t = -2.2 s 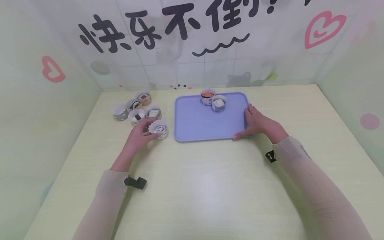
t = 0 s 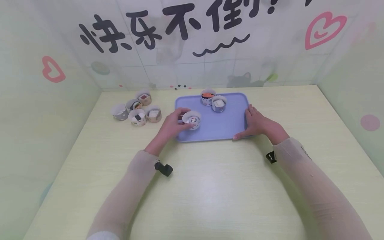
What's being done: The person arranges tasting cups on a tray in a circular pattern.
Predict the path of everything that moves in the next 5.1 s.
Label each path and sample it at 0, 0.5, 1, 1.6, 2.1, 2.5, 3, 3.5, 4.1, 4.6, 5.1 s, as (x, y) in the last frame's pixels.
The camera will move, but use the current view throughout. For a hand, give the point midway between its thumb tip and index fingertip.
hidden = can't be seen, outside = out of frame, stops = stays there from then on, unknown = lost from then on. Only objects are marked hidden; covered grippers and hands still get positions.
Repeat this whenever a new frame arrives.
tasting cup with black-and-white swirl sushi: (191, 121) (203, 120) (212, 120) (218, 117) (222, 115) (224, 114) stops
left hand: (186, 117) (199, 117) (208, 118) (213, 114) (217, 113) (217, 113) (219, 111) (220, 111) (215, 109) (212, 107) (207, 106)

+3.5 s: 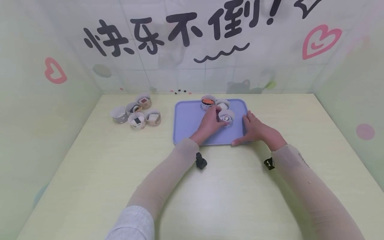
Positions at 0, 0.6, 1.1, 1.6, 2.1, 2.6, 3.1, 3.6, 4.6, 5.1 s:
left hand: (219, 116) (215, 114) (212, 112) (207, 111) (197, 109) (182, 108) (166, 106) (145, 108) (129, 116) (129, 118)

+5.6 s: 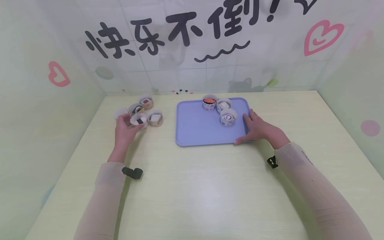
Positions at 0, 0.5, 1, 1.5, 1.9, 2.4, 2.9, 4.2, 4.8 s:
tasting cup with seaweed-banded white sushi: (139, 121) (139, 121) (139, 121) (139, 122) (139, 122) (139, 123) (141, 125) (151, 126) (164, 127)
left hand: (130, 119) (131, 120) (132, 120) (131, 121) (131, 122) (131, 121) (133, 124) (143, 124) (157, 125)

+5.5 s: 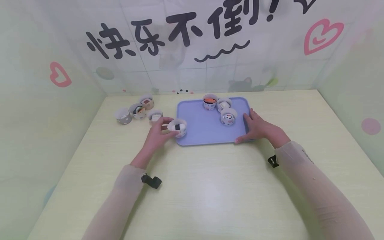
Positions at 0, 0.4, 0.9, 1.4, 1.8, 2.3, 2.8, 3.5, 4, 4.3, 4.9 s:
tasting cup with seaweed-banded white sushi: (177, 128) (185, 128) (196, 128) (208, 128) (215, 128) (220, 129) (224, 129) stops
left hand: (170, 125) (178, 125) (189, 126) (201, 125) (209, 126) (214, 126) (217, 127) (220, 128) (217, 127) (214, 127) (207, 125)

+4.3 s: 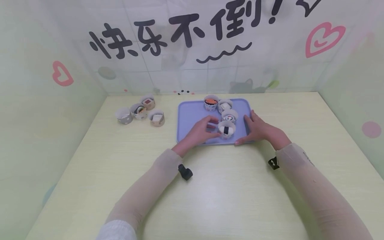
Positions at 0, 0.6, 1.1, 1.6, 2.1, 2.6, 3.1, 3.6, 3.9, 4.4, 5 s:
left hand: (215, 128) (208, 126) (201, 124) (192, 123) (180, 119) (172, 113) (165, 110) (159, 109) (156, 110) (153, 111) (153, 112)

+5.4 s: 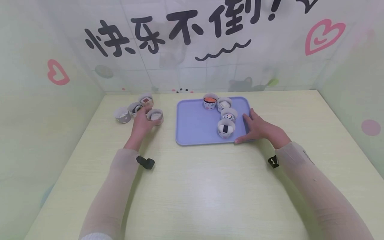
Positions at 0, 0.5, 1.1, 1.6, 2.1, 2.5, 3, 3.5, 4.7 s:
tasting cup with white square piece: (155, 117) (157, 116) (162, 117) (174, 120) (185, 122) (191, 125) (198, 127) (205, 129) (210, 132)
left hand: (150, 113) (151, 112) (157, 113) (169, 117) (180, 119) (187, 122) (195, 124) (202, 126) (206, 131)

